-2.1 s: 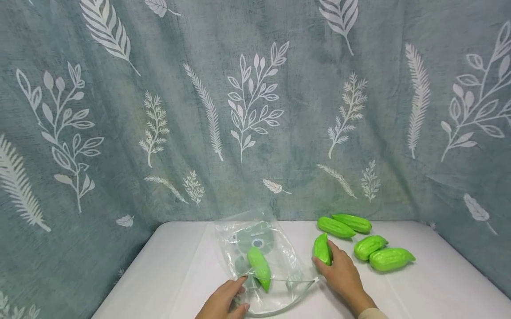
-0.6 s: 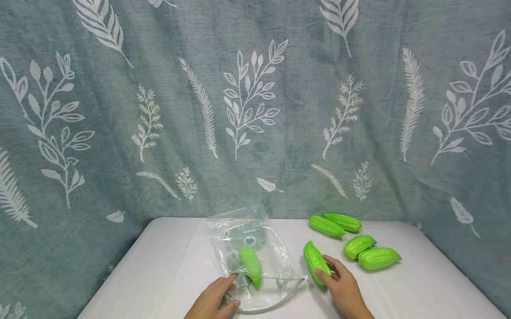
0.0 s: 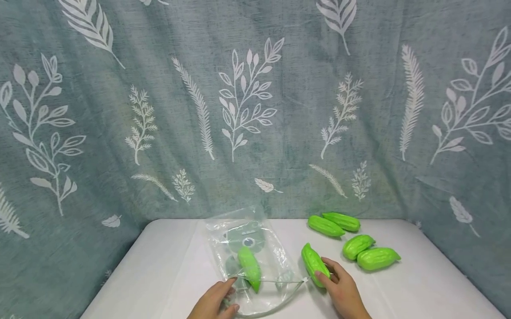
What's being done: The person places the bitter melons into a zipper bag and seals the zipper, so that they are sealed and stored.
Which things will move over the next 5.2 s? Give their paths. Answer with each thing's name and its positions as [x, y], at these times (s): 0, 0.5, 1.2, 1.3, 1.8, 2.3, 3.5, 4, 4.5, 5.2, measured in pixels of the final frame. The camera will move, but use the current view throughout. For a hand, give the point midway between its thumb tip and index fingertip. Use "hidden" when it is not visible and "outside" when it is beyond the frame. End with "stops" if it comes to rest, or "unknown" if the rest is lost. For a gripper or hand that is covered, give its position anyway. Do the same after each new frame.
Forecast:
green bitter melon: [315, 265] [314, 265] [313, 263] [314, 264] [310, 261] [301, 265] [278, 296] [276, 306] [273, 304] [269, 300]
right hand: [321, 258] [319, 257] [320, 257] [321, 258] [319, 257] [313, 263] [295, 293] [291, 296] [286, 297] [279, 299]

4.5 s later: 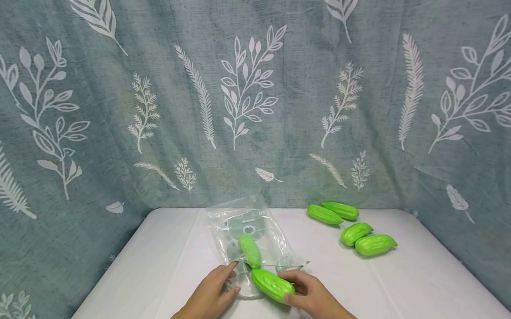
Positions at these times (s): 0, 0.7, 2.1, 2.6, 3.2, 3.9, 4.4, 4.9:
green bitter melon: [273, 286] [269, 283] [262, 276] [260, 275] [260, 274] [257, 269] [253, 261] [251, 259]
right hand: [286, 280] [280, 282] [279, 279] [279, 292] [276, 293] [272, 289] [265, 287] [261, 288]

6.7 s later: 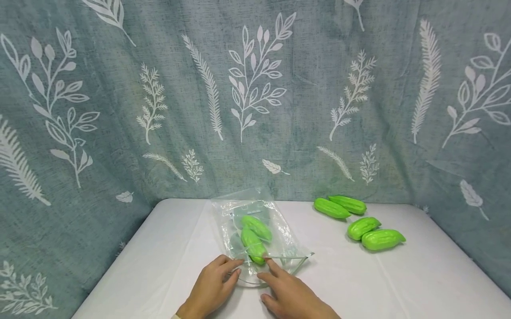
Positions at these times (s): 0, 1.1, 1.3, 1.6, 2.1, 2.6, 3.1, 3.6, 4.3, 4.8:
right hand: [264, 281] [297, 270] [308, 264] [320, 257] [339, 248] [374, 241] [399, 240] [400, 241] [391, 236] [386, 235]

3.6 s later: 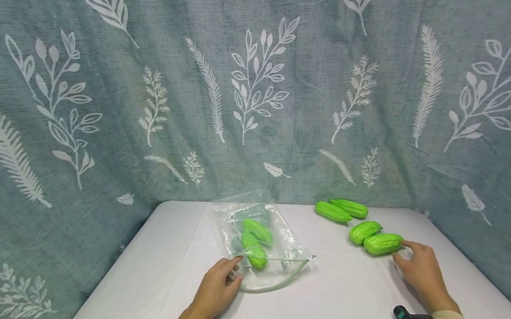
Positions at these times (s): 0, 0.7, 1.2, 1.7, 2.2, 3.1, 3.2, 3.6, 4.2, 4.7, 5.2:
green bitter melon: [383, 244] [384, 243] [382, 243] [385, 243] [385, 242] [381, 236] [381, 236] [377, 238] [367, 239] [348, 247] [338, 252]
right hand: [402, 245] [393, 239] [388, 239] [390, 241] [389, 240] [383, 234] [382, 234] [380, 235] [372, 234] [352, 241] [342, 244]

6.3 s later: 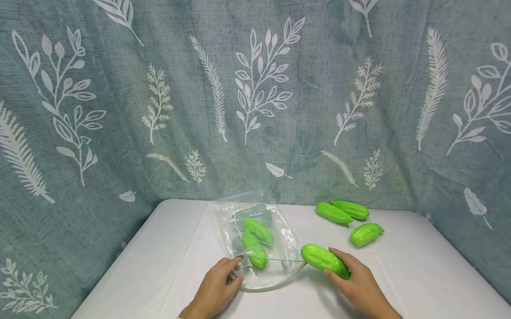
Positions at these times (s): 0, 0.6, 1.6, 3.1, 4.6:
green bitter melon: [325, 261] [322, 263] [297, 276] [279, 274] [266, 270]
right hand: [330, 254] [328, 254] [306, 273] [289, 272] [288, 278]

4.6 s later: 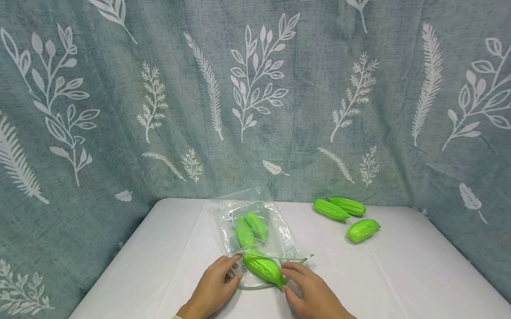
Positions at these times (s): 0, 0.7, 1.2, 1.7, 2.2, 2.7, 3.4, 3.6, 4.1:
green bitter melon: [263, 268] [262, 267] [258, 264] [259, 264] [256, 262] [252, 258] [251, 255] [251, 255] [250, 251]
right hand: [285, 275] [281, 283] [274, 283] [272, 284] [269, 286] [266, 284] [266, 285] [267, 287] [262, 285]

